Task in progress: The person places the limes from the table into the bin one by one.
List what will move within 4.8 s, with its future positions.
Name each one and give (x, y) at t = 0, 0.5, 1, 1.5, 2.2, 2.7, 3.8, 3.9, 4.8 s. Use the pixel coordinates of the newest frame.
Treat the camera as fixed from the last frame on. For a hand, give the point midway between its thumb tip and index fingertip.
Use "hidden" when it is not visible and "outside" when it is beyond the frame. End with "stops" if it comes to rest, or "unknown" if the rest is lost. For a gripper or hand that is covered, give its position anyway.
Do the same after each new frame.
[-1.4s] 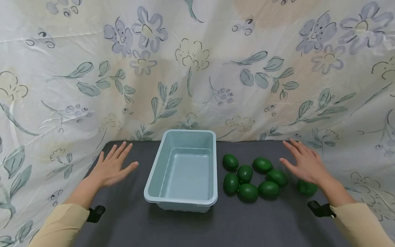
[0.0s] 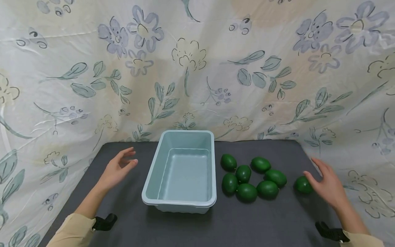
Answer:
green lime: (304, 185) (304, 185) (304, 185) (303, 184) (303, 182) (300, 172) (271, 155) (267, 153) (248, 146)
left hand: (135, 154) (144, 159) (149, 161) (153, 164) stops
right hand: (312, 165) (313, 173) (307, 177) (303, 180) (303, 179) (298, 168) (270, 152) (265, 150) (246, 142)

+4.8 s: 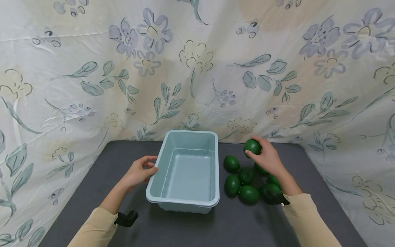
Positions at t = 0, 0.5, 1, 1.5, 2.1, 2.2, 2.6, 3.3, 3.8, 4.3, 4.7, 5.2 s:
green lime: (252, 148) (240, 142) (223, 139) (207, 140) (193, 144) (191, 144) (193, 183) stops
right hand: (250, 144) (237, 139) (220, 137) (203, 138) (189, 142) (187, 142) (187, 142) (204, 146) (228, 150) (255, 154) (269, 161) (278, 170)

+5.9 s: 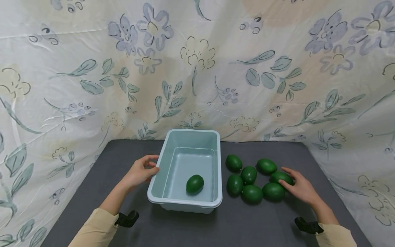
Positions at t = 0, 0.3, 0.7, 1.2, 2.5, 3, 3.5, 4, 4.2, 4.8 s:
green lime: (281, 180) (281, 179) (282, 179) (286, 175) (269, 158) (260, 151) (245, 145) (230, 142) (222, 141) (206, 142)
right hand: (283, 175) (282, 175) (282, 175) (286, 171) (268, 154) (258, 146) (242, 140) (228, 137) (220, 137) (203, 139)

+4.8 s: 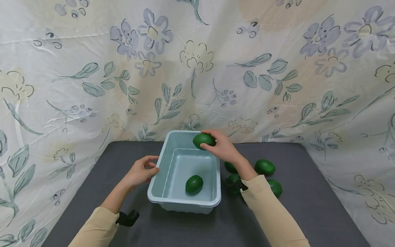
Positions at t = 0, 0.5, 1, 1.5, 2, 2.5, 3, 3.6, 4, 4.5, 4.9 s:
green lime: (204, 141) (195, 144) (192, 158) stops
right hand: (202, 139) (192, 142) (189, 143) (196, 144) (209, 146) (230, 149) (251, 156) (266, 167) (269, 174) (269, 181) (268, 183)

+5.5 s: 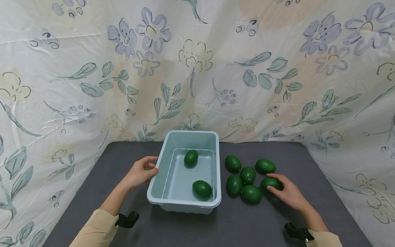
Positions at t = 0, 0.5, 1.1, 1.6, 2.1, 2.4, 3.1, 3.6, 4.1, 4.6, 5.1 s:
green lime: (272, 185) (269, 179) (260, 170) (253, 161) (247, 153) (241, 149) (221, 142) (208, 144) (198, 145) (191, 147) (199, 166)
right hand: (269, 181) (266, 176) (257, 166) (251, 158) (243, 150) (238, 146) (218, 140) (205, 142) (195, 143) (188, 146) (189, 145)

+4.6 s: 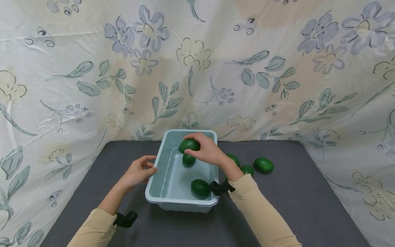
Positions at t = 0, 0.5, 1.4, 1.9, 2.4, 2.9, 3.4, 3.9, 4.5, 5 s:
green lime: (189, 146) (197, 165) stops
right hand: (186, 145) (188, 144) (215, 138) (232, 144) (241, 157) (244, 173) (248, 184) (249, 188) (248, 191) (250, 191)

